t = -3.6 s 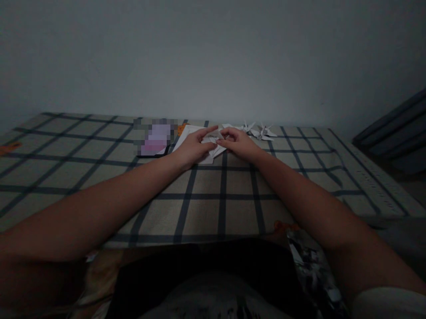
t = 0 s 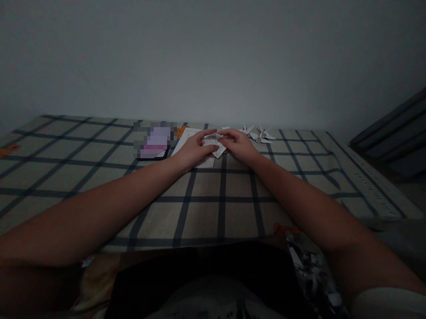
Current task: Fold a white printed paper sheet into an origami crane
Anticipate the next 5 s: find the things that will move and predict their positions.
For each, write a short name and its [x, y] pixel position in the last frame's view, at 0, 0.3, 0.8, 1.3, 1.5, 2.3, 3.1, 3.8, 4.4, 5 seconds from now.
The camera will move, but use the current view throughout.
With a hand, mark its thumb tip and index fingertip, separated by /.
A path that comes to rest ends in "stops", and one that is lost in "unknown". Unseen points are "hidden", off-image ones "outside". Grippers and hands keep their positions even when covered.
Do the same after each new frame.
partly folded white printed paper: [216, 144] [215, 143] [215, 142] [213, 136] [213, 136] [213, 135] [212, 135] [212, 140] [217, 144] [217, 153]
left hand: [220, 149]/[218, 131] [221, 149]/[219, 131] [219, 148]/[216, 130] [215, 141]/[208, 122] [216, 142]/[209, 123] [214, 141]/[207, 123] [213, 140]/[206, 122] [216, 141]/[209, 125] unknown
right hand: [217, 140]/[215, 136] [217, 140]/[215, 136] [216, 142]/[215, 132] [214, 140]/[220, 147] [214, 142]/[220, 149] [213, 145]/[219, 152] [211, 146]/[219, 154] [215, 139]/[224, 144] [219, 135]/[222, 139] [215, 143]/[214, 146]

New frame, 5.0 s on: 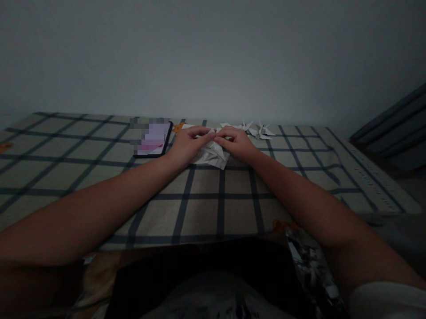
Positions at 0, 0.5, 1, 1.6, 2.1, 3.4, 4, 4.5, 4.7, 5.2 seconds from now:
partly folded white printed paper: [216, 150] [215, 149] [214, 149] [213, 149] [210, 149] [212, 139] [213, 135] [216, 135] [216, 137] [216, 140]
left hand: [217, 134]/[215, 134] [216, 132]/[213, 133] [215, 132]/[212, 134] [214, 132]/[211, 135] [211, 128]/[208, 134] [210, 133]/[209, 131] [206, 132]/[204, 130] [209, 127]/[212, 128] [209, 127]/[212, 129] [212, 134]/[213, 133]
right hand: [213, 139]/[212, 142] [213, 138]/[215, 143] [213, 139]/[214, 144] [212, 140]/[213, 145] [211, 141]/[213, 145] [214, 133]/[211, 132] [213, 132]/[211, 137] [217, 127]/[216, 130] [216, 130]/[216, 130] [215, 134]/[215, 132]

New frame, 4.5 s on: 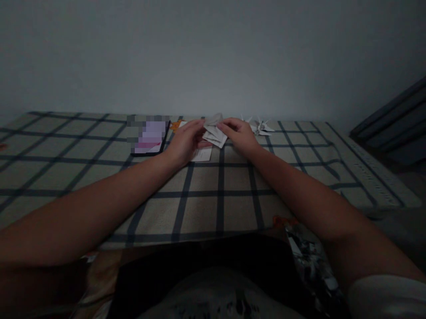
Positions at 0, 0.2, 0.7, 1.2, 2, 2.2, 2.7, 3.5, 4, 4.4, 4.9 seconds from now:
partly folded white printed paper: [214, 132] [214, 134] [214, 137] [209, 141] [215, 130] [216, 129] [214, 135] stops
left hand: [207, 123]/[210, 125] [207, 124]/[210, 126] [210, 131]/[212, 130] [206, 133]/[209, 128] [207, 120]/[211, 127] [209, 121]/[210, 128] [215, 127]/[209, 133] [215, 128]/[206, 132] [214, 128]/[211, 131] [214, 127]/[208, 131] [214, 130]/[209, 133]
right hand: [215, 124]/[214, 127] [214, 127]/[214, 127] [214, 130]/[213, 129] [210, 136]/[208, 136] [217, 123]/[215, 130] [217, 122]/[216, 129] [214, 128]/[216, 134] [213, 130]/[214, 133] [215, 126]/[217, 131] [215, 128]/[217, 133] [213, 131]/[216, 134]

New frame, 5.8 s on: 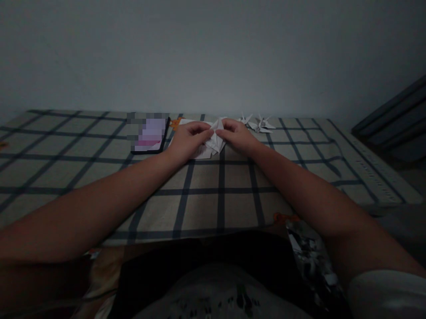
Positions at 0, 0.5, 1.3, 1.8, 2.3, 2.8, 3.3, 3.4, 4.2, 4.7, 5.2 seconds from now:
left hand: [215, 131]/[212, 134] [215, 128]/[214, 130] [213, 125]/[213, 130] [213, 127]/[213, 131] [212, 128]/[212, 132] [212, 127]/[213, 130] [215, 125]/[213, 128] [215, 126]/[213, 128] [209, 125]/[210, 128] [214, 130]/[212, 130] [211, 126]/[211, 130]
right hand: [215, 133]/[215, 133] [214, 138]/[217, 138] [214, 139]/[218, 140] stops

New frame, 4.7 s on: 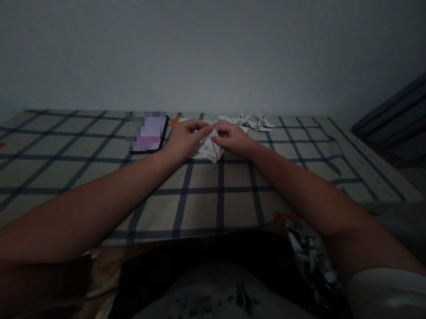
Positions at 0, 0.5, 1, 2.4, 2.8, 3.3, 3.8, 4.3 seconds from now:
partly folded white printed paper: [211, 144] [210, 144] [210, 144] [212, 132] [211, 128] [212, 130] [214, 135] [215, 137]
left hand: [213, 128]/[211, 129] [210, 125]/[209, 129] [208, 123]/[205, 130] [208, 121]/[208, 123] [208, 123]/[208, 116] [212, 124]/[208, 124] [217, 129]/[210, 131] [215, 128]/[212, 134]
right hand: [212, 139]/[218, 140] [211, 140]/[216, 140] [210, 140]/[214, 139] [212, 125]/[218, 130] [214, 123]/[215, 124] [211, 124]/[212, 125] [211, 127]/[217, 127] [212, 126]/[218, 129]

